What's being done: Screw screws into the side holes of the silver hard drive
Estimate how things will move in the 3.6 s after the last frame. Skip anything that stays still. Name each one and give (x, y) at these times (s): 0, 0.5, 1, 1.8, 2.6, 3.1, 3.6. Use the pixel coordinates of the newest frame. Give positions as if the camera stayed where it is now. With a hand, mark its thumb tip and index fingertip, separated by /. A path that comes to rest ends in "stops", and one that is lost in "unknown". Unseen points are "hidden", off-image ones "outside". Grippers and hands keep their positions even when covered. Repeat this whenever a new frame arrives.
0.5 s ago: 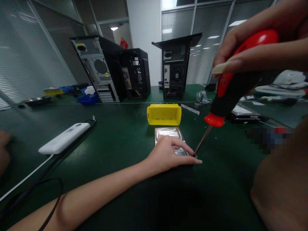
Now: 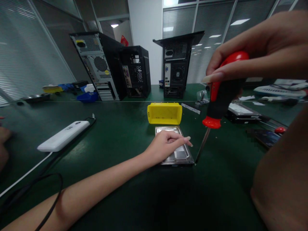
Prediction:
red and black screwdriver: (218, 101) (218, 102) (215, 102) (213, 104) (214, 106) hidden hidden
left hand: (191, 139)/(192, 146) (196, 149)/(199, 151) (201, 155)/(201, 153) (201, 156)/(200, 154) (201, 158)/(200, 155) (202, 160)/(201, 158) (201, 160)/(200, 159)
right hand: (219, 80)/(206, 76) (229, 67)/(209, 98) (206, 83)/(200, 83) (202, 85)/(196, 85) (199, 88)/(200, 86) unknown

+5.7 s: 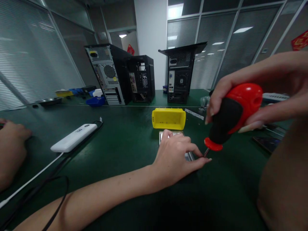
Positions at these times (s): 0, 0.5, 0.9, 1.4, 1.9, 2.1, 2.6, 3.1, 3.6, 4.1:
red and black screwdriver: hidden hidden hidden outside (307, 62) (302, 65) (288, 70) (268, 76) (258, 82) (246, 125)
silver hard drive: (177, 149) (182, 151) (179, 151) (179, 151) (151, 144) (141, 140) (123, 132) (118, 128) (118, 127) (117, 126)
left hand: (211, 161)/(200, 159) (197, 186)/(196, 142) (200, 181)/(212, 157) (201, 177)/(201, 163) (164, 167)/(170, 159) (149, 161)/(158, 154) (130, 145)/(138, 141) (120, 141)/(129, 137) (117, 140)/(125, 134) (118, 138)/(125, 133)

